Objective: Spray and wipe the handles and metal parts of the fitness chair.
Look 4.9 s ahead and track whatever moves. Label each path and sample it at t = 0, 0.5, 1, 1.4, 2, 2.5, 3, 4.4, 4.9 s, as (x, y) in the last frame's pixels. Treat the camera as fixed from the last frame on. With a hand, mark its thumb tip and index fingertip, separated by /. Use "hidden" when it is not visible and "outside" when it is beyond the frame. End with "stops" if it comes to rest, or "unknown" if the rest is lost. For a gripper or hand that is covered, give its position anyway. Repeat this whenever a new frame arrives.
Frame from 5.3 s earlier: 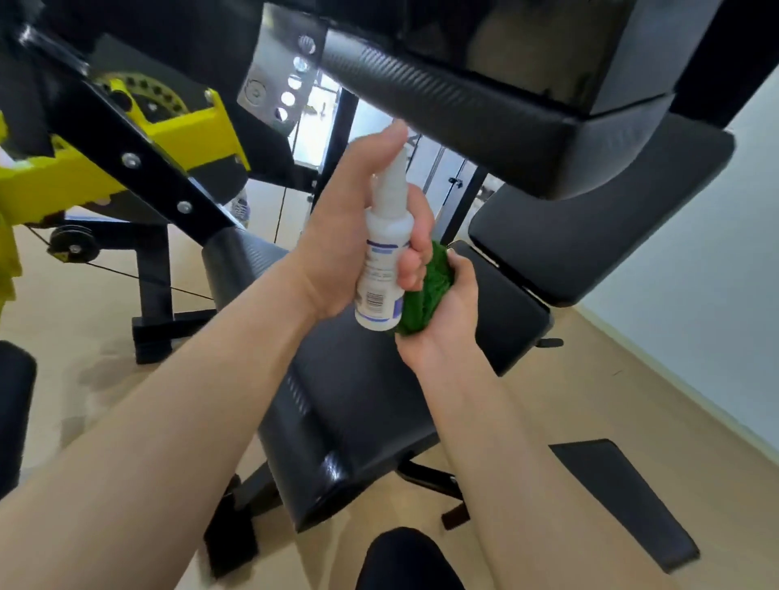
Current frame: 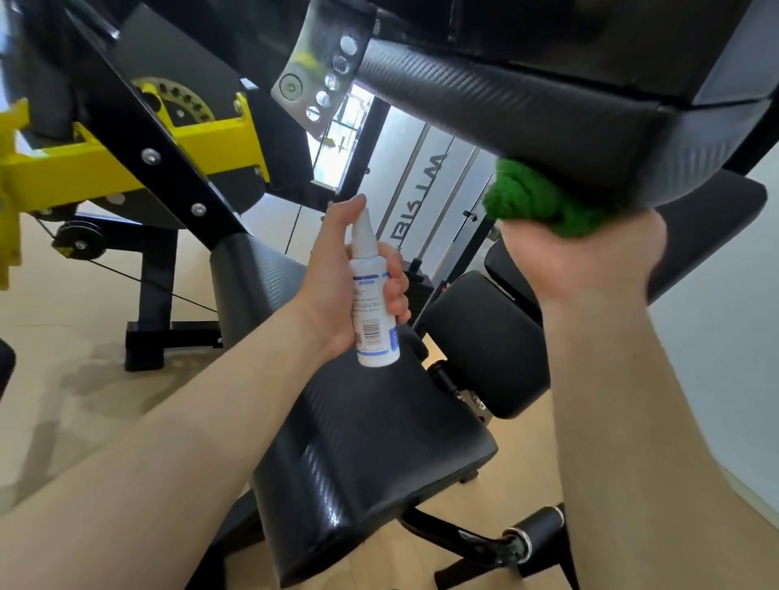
small white spray bottle: (372, 298) (358, 296) (337, 265) (332, 246) (385, 169) (359, 152) (357, 193) (231, 249) (252, 268)
green cleaning cloth: hidden hidden (423, 133) (410, 132) (456, 189) (457, 191) (427, 215) hidden hidden
left hand: (372, 207)/(394, 280) (364, 211)/(377, 278) (340, 178)/(357, 245) (332, 157)/(353, 225) (361, 90)/(389, 145) (341, 108)/(360, 124) (320, 127)/(361, 166) (212, 154)/(243, 215) (239, 182)/(268, 239)

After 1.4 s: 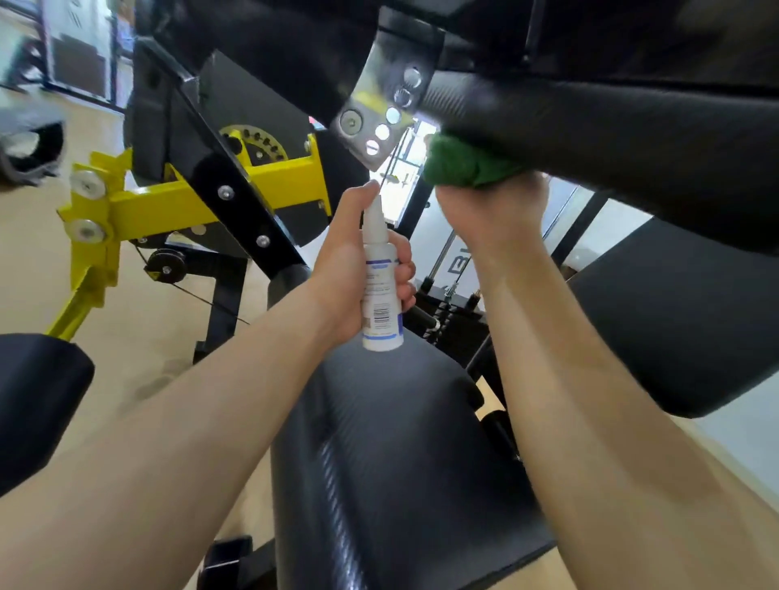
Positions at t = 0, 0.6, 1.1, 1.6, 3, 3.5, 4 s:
small white spray bottle: (380, 285) (443, 203) (417, 186) (411, 228) (277, 283) (297, 304) (314, 296)
green cleaning cloth: (472, 164) (522, 224) (523, 227) (488, 251) hidden hidden (479, 149)
left hand: (385, 191)/(403, 263) (421, 124)/(449, 178) (400, 143)/(419, 158) (377, 162)/(416, 200) (268, 189)/(292, 250) (292, 216)/(315, 274) (311, 212)/(327, 263)
right hand: (501, 139)/(487, 126) (542, 210)/(508, 185) (546, 211)/(507, 190) (514, 238)/(478, 219) unknown

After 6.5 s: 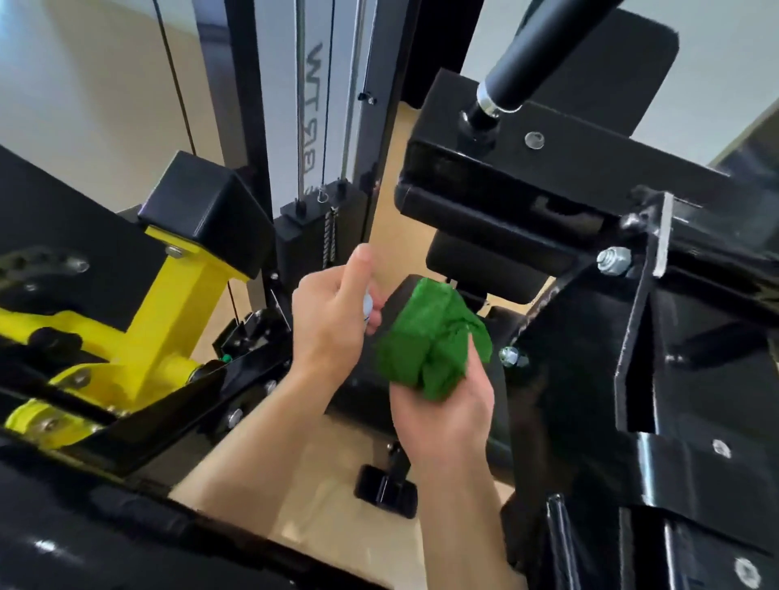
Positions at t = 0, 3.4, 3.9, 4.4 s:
small white spray bottle: (366, 307) (344, 429) (211, 304) outside
left hand: (365, 247)/(381, 313) (378, 429)/(352, 447) unknown

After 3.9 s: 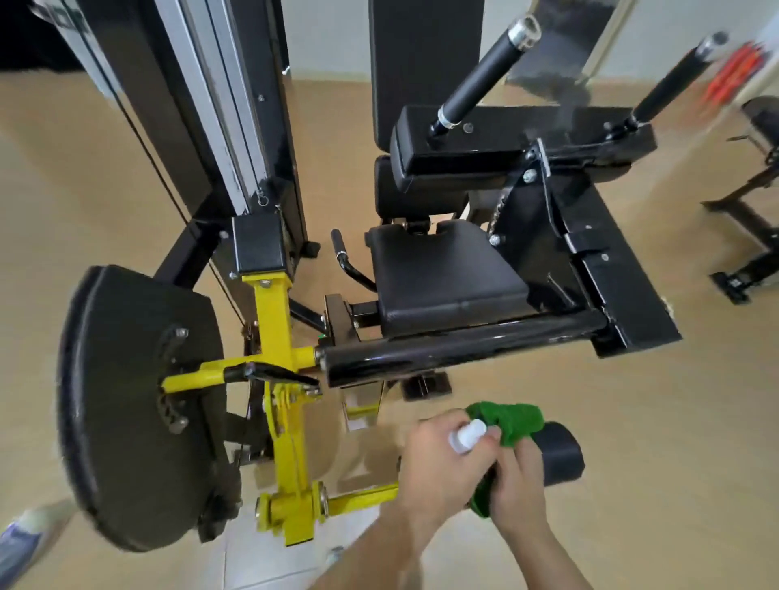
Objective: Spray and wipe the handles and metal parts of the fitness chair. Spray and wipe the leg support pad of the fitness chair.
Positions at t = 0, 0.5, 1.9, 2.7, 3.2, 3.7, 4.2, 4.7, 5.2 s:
small white spray bottle: (388, 275) (284, 168) (362, 211) (344, 207) (334, 204) (327, 214) outside (506, 569) (474, 556)
green cleaning cloth: hidden (367, 119) (417, 269) (415, 209) (395, 210) (428, 222) outside outside (553, 541)

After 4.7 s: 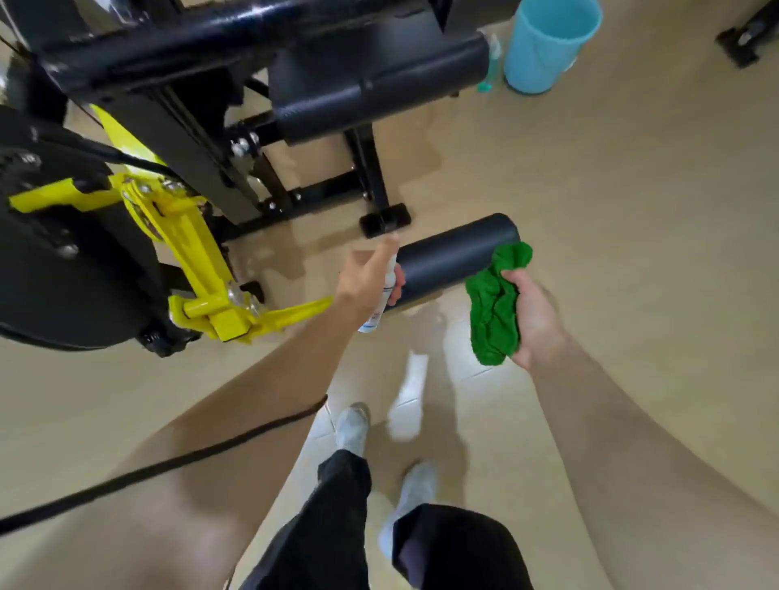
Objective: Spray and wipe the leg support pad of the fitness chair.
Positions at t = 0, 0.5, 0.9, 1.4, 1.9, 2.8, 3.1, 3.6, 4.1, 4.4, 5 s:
small white spray bottle: (382, 298) (401, 325) (391, 339) (366, 333) (364, 324) (479, 296) (450, 302) (443, 306) (446, 285) (457, 301) (489, 293)
green cleaning cloth: (495, 304) (475, 302) (440, 264) (415, 254) (395, 264) (524, 231) (465, 249) (474, 247) (508, 228) (512, 247) (539, 258)
left hand: (394, 233)/(397, 285) (384, 290)/(406, 316) (372, 313)/(390, 329) (350, 310)/(372, 331) (348, 307)/(368, 321) (476, 261)/(486, 282) (438, 269)/(454, 290) (427, 277)/(446, 296) (461, 277)/(437, 258) (473, 293)/(441, 273) (486, 263)/(496, 285)
right hand: (497, 273)/(493, 283) (472, 282)/(472, 289) (439, 263)/(441, 270) (420, 267)/(412, 251) (397, 282)/(385, 271) (535, 222)/(527, 217) (440, 262)/(436, 259) (455, 259)/(449, 249) (516, 227)/(509, 218) (500, 256)/(501, 238) (537, 261)/(539, 241)

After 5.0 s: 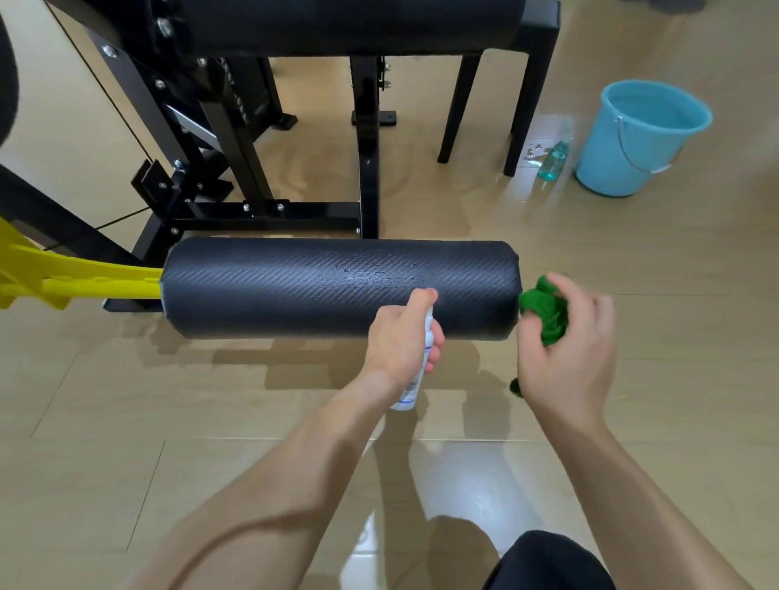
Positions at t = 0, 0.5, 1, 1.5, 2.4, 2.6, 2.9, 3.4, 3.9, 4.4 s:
small white spray bottle: (420, 358) (311, 338) (231, 351) (209, 373) (107, 385) (196, 356) (323, 335) (402, 358) (420, 359) (325, 323)
green cleaning cloth: (543, 311) (408, 246) (305, 247) (291, 254) (185, 272) (321, 267) (456, 265) (475, 336) (536, 296) (437, 236)
left hand: (430, 293)/(438, 345) (312, 258)/(338, 320) (223, 268)/(258, 328) (194, 291)/(229, 345) (76, 300)/(127, 352) (180, 277)/(218, 324) (325, 263)/(351, 312) (414, 283)/(428, 342) (433, 290)/(441, 343) (314, 244)/(341, 305)
right hand: (536, 316)/(549, 276) (388, 286)/(387, 249) (285, 287)/(285, 250) (249, 272)/(256, 247) (181, 307)/(173, 290) (322, 294)/(318, 264) (455, 285)/(454, 263) (453, 351)/(454, 318) (545, 293)/(553, 274) (427, 281)/(428, 249)

